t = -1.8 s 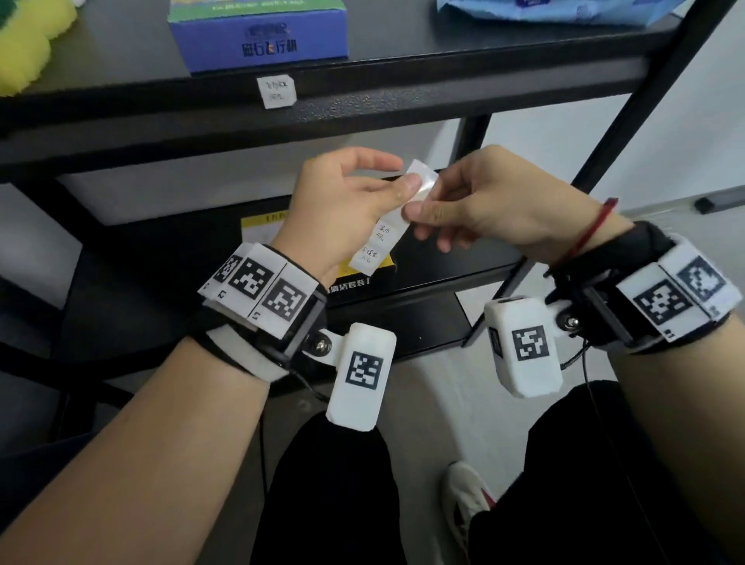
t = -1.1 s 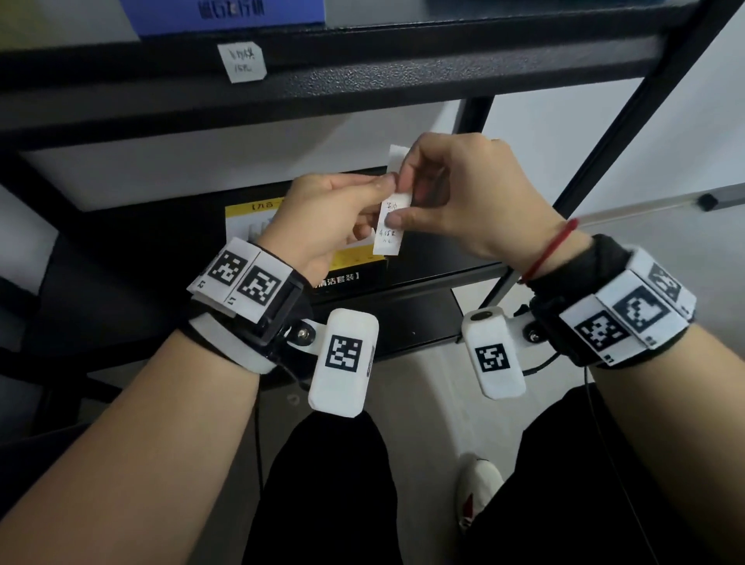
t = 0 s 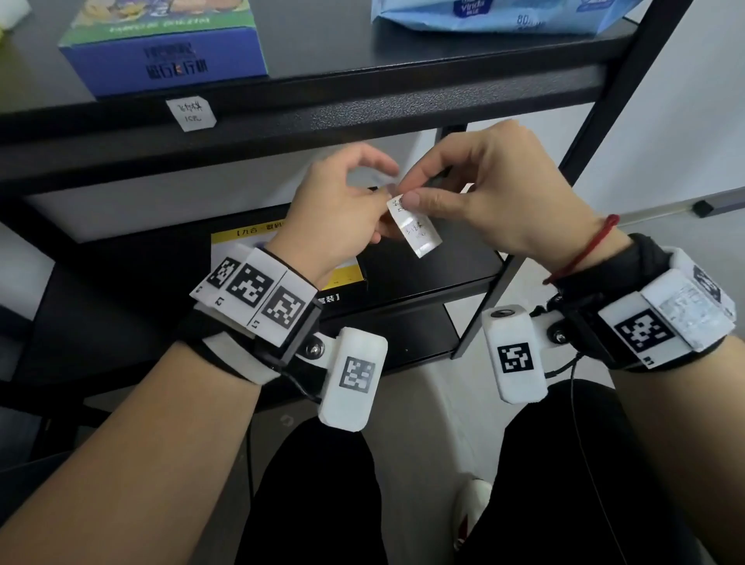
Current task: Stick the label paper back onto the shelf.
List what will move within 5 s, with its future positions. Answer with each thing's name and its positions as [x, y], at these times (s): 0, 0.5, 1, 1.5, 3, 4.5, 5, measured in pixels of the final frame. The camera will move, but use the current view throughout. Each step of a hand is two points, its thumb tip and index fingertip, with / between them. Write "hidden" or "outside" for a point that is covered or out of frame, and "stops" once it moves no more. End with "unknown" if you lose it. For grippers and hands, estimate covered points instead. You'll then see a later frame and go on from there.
white label backing strip: [410, 221] [462, 206] [494, 159] [490, 166] [491, 162] [483, 163] [488, 159]
small handwritten white label: [399, 206] [515, 119] [518, 65] [520, 72] [524, 72] [516, 69] [516, 67]
small handwritten white label: [421, 238] [438, 235] [470, 193] [467, 196] [471, 192] [461, 195] [477, 196]
left hand: [397, 190]/[401, 169] [506, 154]/[498, 176] [529, 64]/[526, 116] [527, 66]/[526, 124] [524, 54]/[527, 114] [513, 64]/[517, 120] [514, 68]/[519, 113]
right hand: [398, 201]/[402, 191] [528, 109]/[530, 104] [536, 53]/[583, 28] [535, 61]/[585, 43] [534, 54]/[578, 40] [534, 60]/[569, 45] [531, 67]/[574, 57]

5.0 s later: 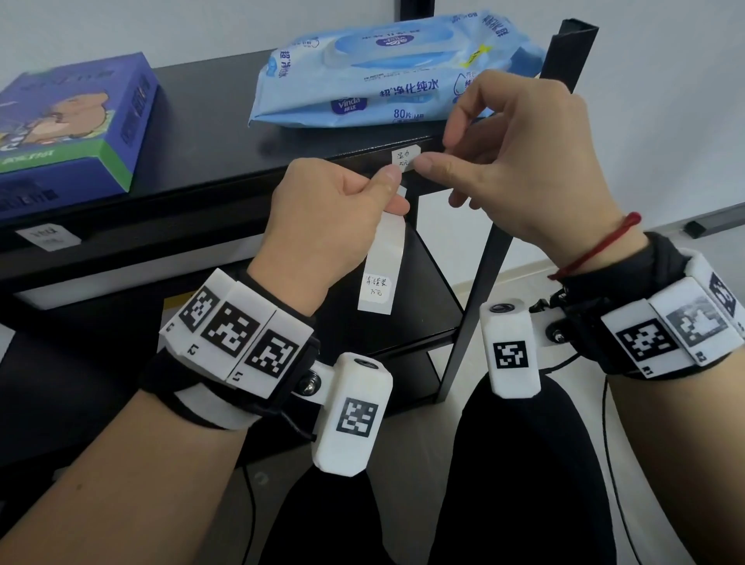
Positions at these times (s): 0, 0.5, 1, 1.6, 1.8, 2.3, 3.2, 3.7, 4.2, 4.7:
white label backing strip: [385, 249] [389, 250] [380, 258] [356, 267] [369, 287] [326, 348] [209, 363] [200, 370] [206, 401] [210, 421]
small handwritten white label: [377, 287] [380, 286] [366, 292] [345, 299] [366, 320] [333, 367] [224, 384] [214, 388] [204, 390] [244, 409]
blue wet wipes pack: [391, 71] [391, 71] [386, 77] [363, 81] [356, 92] hidden hidden hidden hidden hidden
left hand: [399, 161]/[412, 203] [404, 161]/[414, 204] [404, 169]/[412, 214] [379, 184]/[387, 215] [382, 248]/[390, 235] [325, 332]/[321, 301] [215, 364]/[220, 364] [203, 369]/[204, 363] [209, 410]/[195, 374] [237, 408]/[239, 428]
right hand: [416, 160]/[459, 148] [417, 155]/[459, 144] [374, 83]/[374, 27] [374, 95]/[356, 82] [364, 73]/[366, 56] [326, 365]/[351, 374] [224, 393]/[225, 369] [210, 392]/[210, 377] [206, 388]/[214, 380] [249, 407]/[254, 403]

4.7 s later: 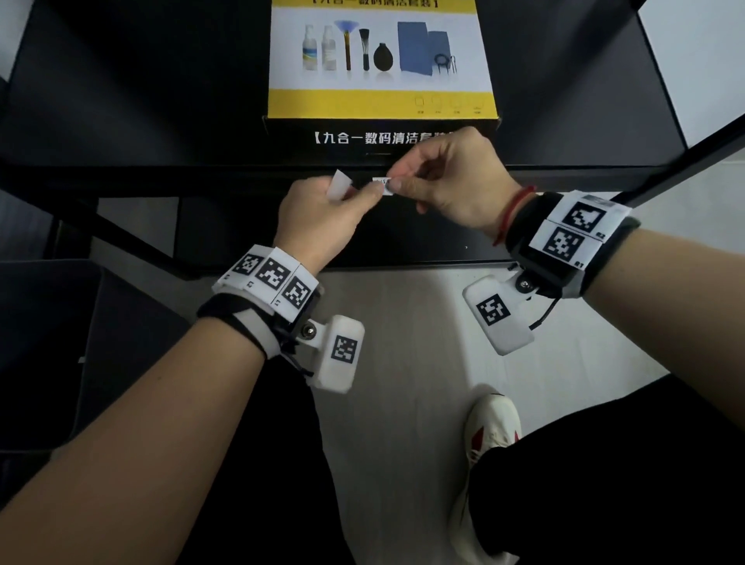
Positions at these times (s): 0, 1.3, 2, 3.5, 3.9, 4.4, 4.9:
left hand: [380, 179]/[371, 208] [374, 182]/[376, 188] [378, 174]/[377, 183] [373, 169]/[366, 198] [372, 167]/[360, 195] [369, 174]/[364, 194] [375, 182]/[357, 205]
right hand: [389, 185]/[393, 183] [391, 177]/[397, 189] [388, 171]/[396, 188] [388, 166]/[395, 180] [391, 170]/[407, 186] [391, 178]/[406, 186] [389, 199]/[402, 205]

